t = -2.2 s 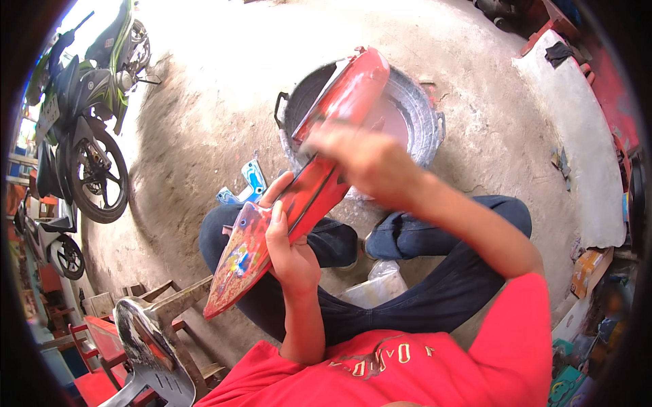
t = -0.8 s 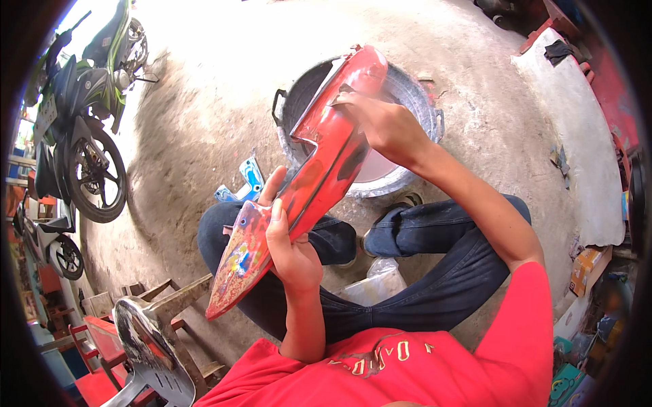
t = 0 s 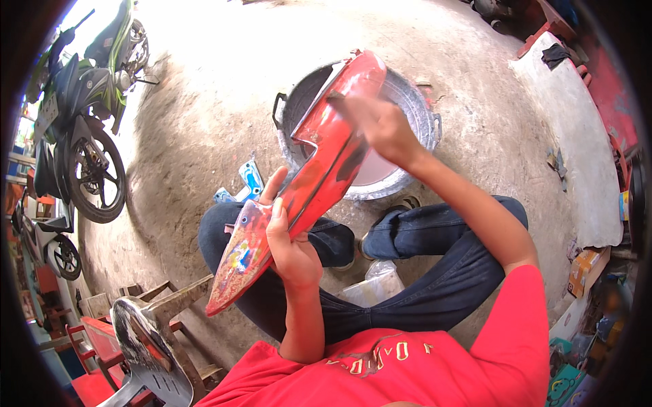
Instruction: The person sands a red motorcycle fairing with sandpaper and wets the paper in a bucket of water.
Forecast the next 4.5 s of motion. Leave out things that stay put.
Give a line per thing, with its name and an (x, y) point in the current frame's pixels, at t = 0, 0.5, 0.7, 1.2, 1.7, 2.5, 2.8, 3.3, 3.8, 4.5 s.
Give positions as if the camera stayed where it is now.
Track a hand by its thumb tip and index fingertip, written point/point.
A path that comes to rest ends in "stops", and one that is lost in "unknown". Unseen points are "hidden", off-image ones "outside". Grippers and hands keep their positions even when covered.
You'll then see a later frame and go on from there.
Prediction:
red motorcycle fairing: (311, 183) (313, 181) (310, 182) (310, 182) (312, 181) (312, 183) (312, 182) (309, 182) (310, 181) (296, 192)
piece of gray sandpaper: (336, 99) (346, 93) (335, 105) (336, 113) (342, 100) (332, 107) (336, 104) (345, 95) (331, 115) (308, 158)
right hand: (356, 101)/(348, 100) (350, 119)/(335, 106) (350, 125)/(336, 112) (351, 140)/(332, 119) (356, 128)/(340, 108) (355, 123)/(331, 107) (358, 117)/(337, 103) (354, 119)/(339, 103) (349, 133)/(331, 118) (331, 174)/(305, 157)

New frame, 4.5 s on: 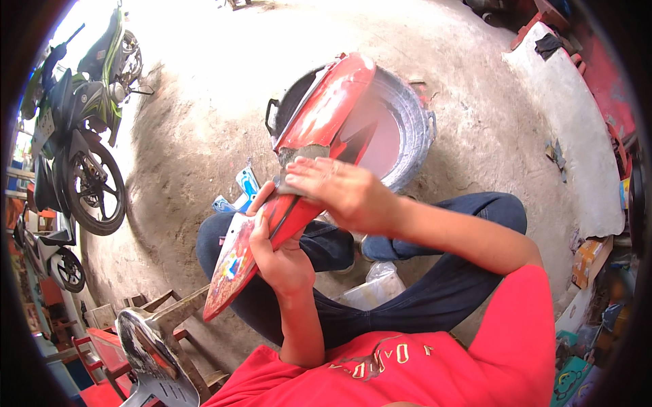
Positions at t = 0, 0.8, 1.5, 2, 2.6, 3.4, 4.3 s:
red motorcycle fairing: (289, 198) (298, 187) (301, 181) (300, 185) (300, 185) (294, 185) (301, 184)
piece of gray sandpaper: (300, 164) (345, 170) (361, 172) (331, 109) (341, 91) (316, 116) (314, 127)
right hand: (323, 178)/(297, 163) (396, 103)/(396, 110) (355, 158)/(359, 162) (344, 122)/(333, 112) (345, 122)/(332, 104) (334, 141)/(317, 123) (331, 158)/(310, 142)

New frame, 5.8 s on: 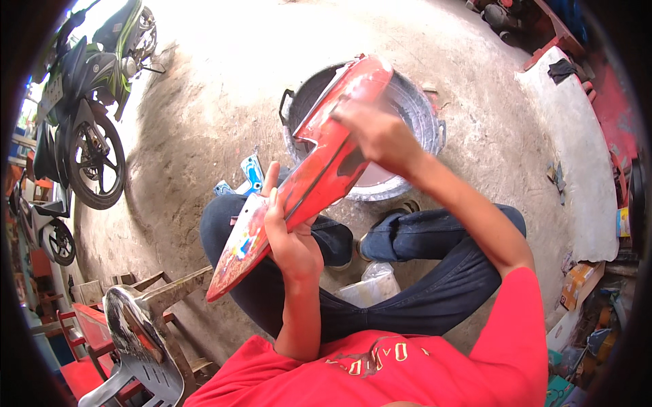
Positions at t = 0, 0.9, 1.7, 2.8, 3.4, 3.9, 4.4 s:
piece of gray sandpaper: (339, 105) (313, 159) (345, 106) (361, 95) (314, 176) (360, 97) (309, 159)
right hand: (349, 138)/(335, 120) (335, 178)/(314, 161) (359, 132)/(343, 115) (364, 124)/(346, 107) (327, 204)/(299, 191) (354, 138)/(350, 114) (329, 184)/(308, 164)

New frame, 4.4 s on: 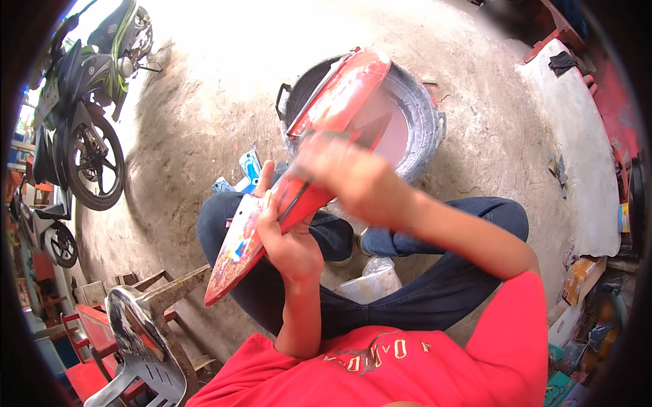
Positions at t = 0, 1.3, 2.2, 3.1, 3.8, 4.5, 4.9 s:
red motorcycle fairing: (300, 181) (307, 175) (302, 176) (302, 176) (298, 177) (310, 158) (294, 181)
piece of gray sandpaper: (308, 153) (366, 83) (319, 126) (321, 130) (307, 165) (297, 187) (310, 158)
left hand: (264, 203)/(269, 166) (267, 198)/(272, 161) (266, 200)/(267, 165) (262, 199)/(265, 164) (257, 202)/(268, 165) (254, 201)/(267, 166) (249, 200)/(265, 167)
right hand: (329, 178)/(306, 158) (365, 115)/(353, 95) (333, 151)/(317, 130) (338, 151)/(322, 129) (324, 190)/(297, 176) (322, 203)/(299, 182) (327, 186)/(309, 165)

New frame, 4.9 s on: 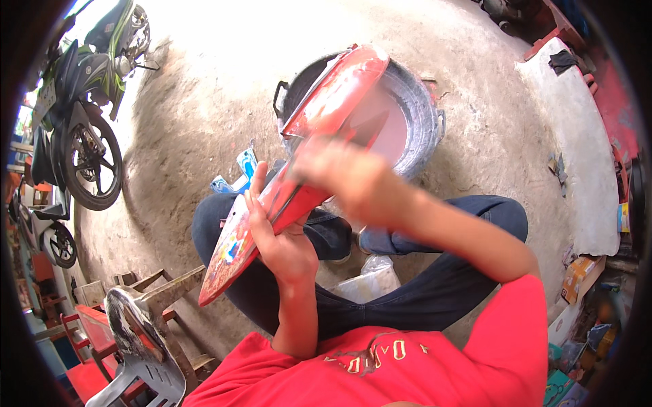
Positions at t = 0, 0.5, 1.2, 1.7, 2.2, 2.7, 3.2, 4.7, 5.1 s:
piece of gray sandpaper: (306, 158) (345, 98) (356, 93) (289, 181) (331, 119) (313, 114) (312, 131) (307, 144) (328, 114)
right hand: (323, 186)/(304, 165) (353, 128)/(340, 108) (352, 125)/(352, 100) (310, 207)/(282, 195) (340, 144)/(332, 122) (328, 137)/(318, 122) (328, 158)/(313, 134) (324, 164)/(308, 149) (342, 142)/(330, 124)

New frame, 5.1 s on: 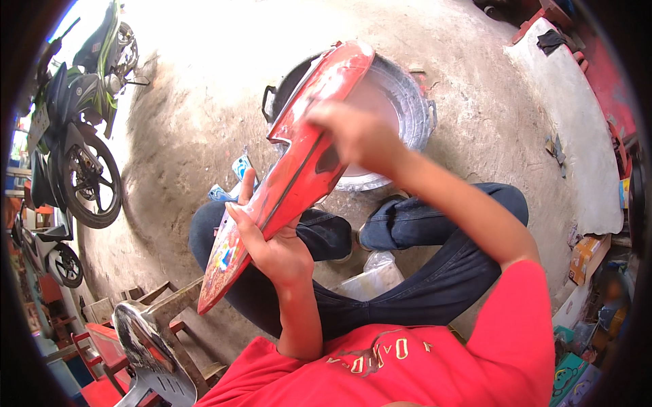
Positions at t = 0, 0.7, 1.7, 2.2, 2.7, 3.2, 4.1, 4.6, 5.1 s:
piece of gray sandpaper: (313, 114) (280, 162) (370, 88) (392, 72) (334, 86) (293, 149) (341, 83) (289, 158) (320, 101)
left hand: (227, 209)/(251, 173) (228, 210)/(250, 173) (226, 215)/(243, 178) (239, 204)/(252, 169) (245, 204)/(257, 167) (242, 208)/(251, 172) (249, 204)/(258, 168) (246, 208)/(255, 172) (250, 202)/(260, 170)
right hand: (329, 141)/(316, 124) (307, 179)/(275, 167) (351, 162)/(353, 162) (393, 67)/(398, 74) (349, 113)/(325, 97) (309, 173)/(285, 159) (348, 104)/(334, 88) (309, 186)/(279, 172) (338, 124)/(318, 108)

